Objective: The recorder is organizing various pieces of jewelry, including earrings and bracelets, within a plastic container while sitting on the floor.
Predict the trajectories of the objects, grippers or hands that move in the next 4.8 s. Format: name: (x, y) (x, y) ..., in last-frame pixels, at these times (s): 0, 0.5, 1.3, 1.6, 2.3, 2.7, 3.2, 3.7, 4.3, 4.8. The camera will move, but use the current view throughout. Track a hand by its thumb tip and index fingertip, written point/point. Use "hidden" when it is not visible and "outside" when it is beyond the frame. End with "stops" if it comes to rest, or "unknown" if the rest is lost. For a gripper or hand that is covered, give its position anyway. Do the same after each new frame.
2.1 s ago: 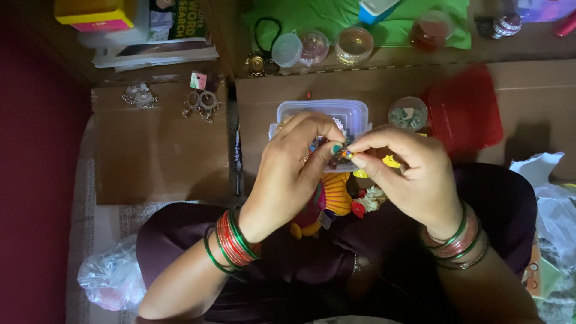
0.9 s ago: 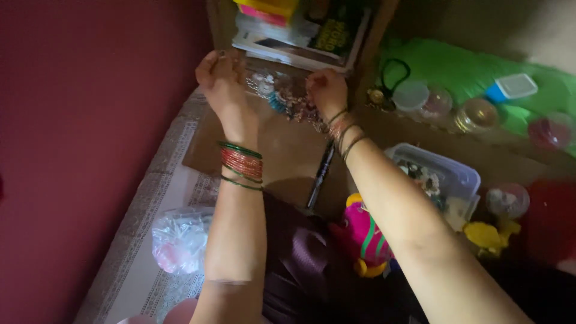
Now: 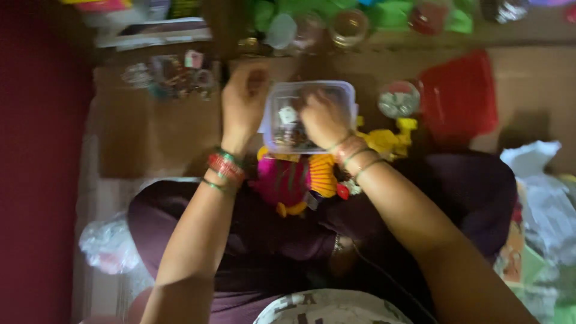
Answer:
green earrings on white card: (288, 115) (338, 100) (344, 110) (349, 115) (361, 119) (366, 148) (355, 113) (365, 97) (348, 59) (343, 76)
left hand: (269, 84)/(266, 68) (305, 90)/(304, 83) (331, 105)/(338, 102) (324, 97)/(342, 95) (352, 133)/(352, 110) (344, 144)/(356, 131) (353, 127)/(350, 112) (357, 117)/(354, 97) (260, 58)/(257, 49) (262, 59)/(263, 52)
right hand: (308, 118)/(303, 113) (339, 101)/(338, 96) (363, 107)/(361, 98) (371, 110)/(372, 105) (385, 118)/(386, 110) (383, 160)/(387, 146) (376, 115)/(376, 106) (386, 91)/(385, 81) (355, 47)/(355, 46) (334, 109)/(345, 104)

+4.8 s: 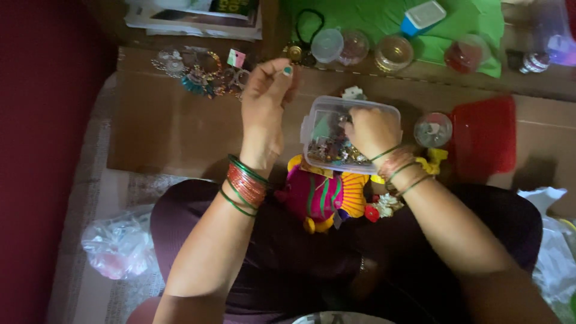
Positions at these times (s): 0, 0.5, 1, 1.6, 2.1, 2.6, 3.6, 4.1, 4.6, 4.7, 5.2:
silver bell earring: hidden (357, 115) (361, 121) (300, 85) (285, 99) (245, 89) hidden hidden (265, 100) (263, 100) (273, 106)
small silver ring: hidden hidden hidden hidden hidden hidden (372, 130) (364, 129) (419, 63) (419, 63) (419, 68)
left hand: (286, 71)/(286, 64) (323, 93)/(326, 78) (360, 134)/(366, 108) (295, 91)/(303, 70) (278, 84)/(293, 75) (239, 69)/(245, 59) (287, 82)/(293, 73) (349, 134)/(349, 119) (266, 83)/(267, 74) (258, 84)/(259, 75) (272, 90)/(270, 75)
right hand: (343, 125)/(353, 122) (363, 120)/(360, 112) (371, 127)/(368, 122) (367, 147)/(364, 144) (350, 150)/(353, 148) (344, 159)/(348, 156) (372, 127)/(360, 126) (369, 128)/(361, 125) (428, 55)/(423, 58) (427, 58)/(422, 60) (331, 159)/(324, 145)

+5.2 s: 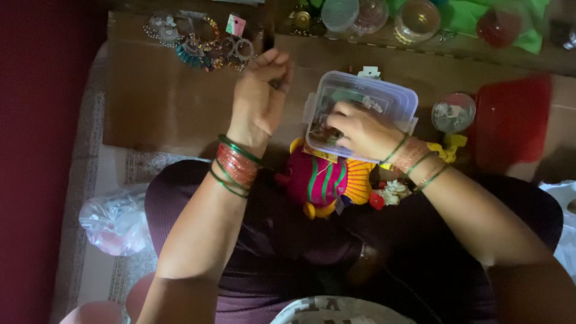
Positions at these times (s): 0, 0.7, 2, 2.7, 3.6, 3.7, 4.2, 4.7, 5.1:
silver bell earring: (275, 84) hidden (298, 136) (298, 136) (298, 136) (298, 136) (298, 136) hidden hidden
multicolored dangling earring: hidden (375, 81) (322, 77) (293, 74) (314, 94) (313, 94) (317, 100) (319, 113) (320, 123)
white beaded hoop earring: (372, 105) (372, 105) hidden (376, 106) (363, 112) (362, 113) (375, 117) (362, 111) (360, 97)
left hand: (275, 65)/(274, 49) (295, 77)/(298, 58) (318, 60)/(320, 54) (295, 48)/(300, 49) (325, 64)/(334, 76) (323, 66)/(333, 76) (325, 93)/(328, 89) (337, 101)/(347, 100) (339, 95)/(348, 96)
right hand: (337, 143)/(330, 128) (390, 85)/(390, 80) (343, 116)/(345, 107) (385, 87)/(385, 85) (368, 109)/(365, 97) (373, 109)/(370, 97) (389, 108)/(379, 96) (394, 94)/(389, 86) (395, 85)/(393, 78)

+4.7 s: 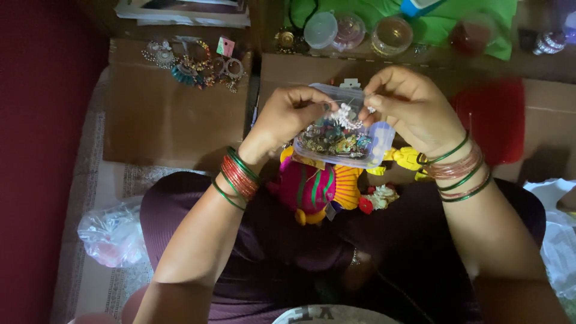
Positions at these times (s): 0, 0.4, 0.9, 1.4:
white beaded hoop earring: (347, 117) (344, 104) (340, 106) (340, 118)
left hand: (324, 108)/(334, 107) (326, 102)/(334, 104) (322, 99)/(323, 99) (333, 114)/(331, 111)
right hand: (375, 101)/(371, 93) (376, 92)/(374, 86) (371, 99)/(369, 90) (341, 128)/(346, 112)

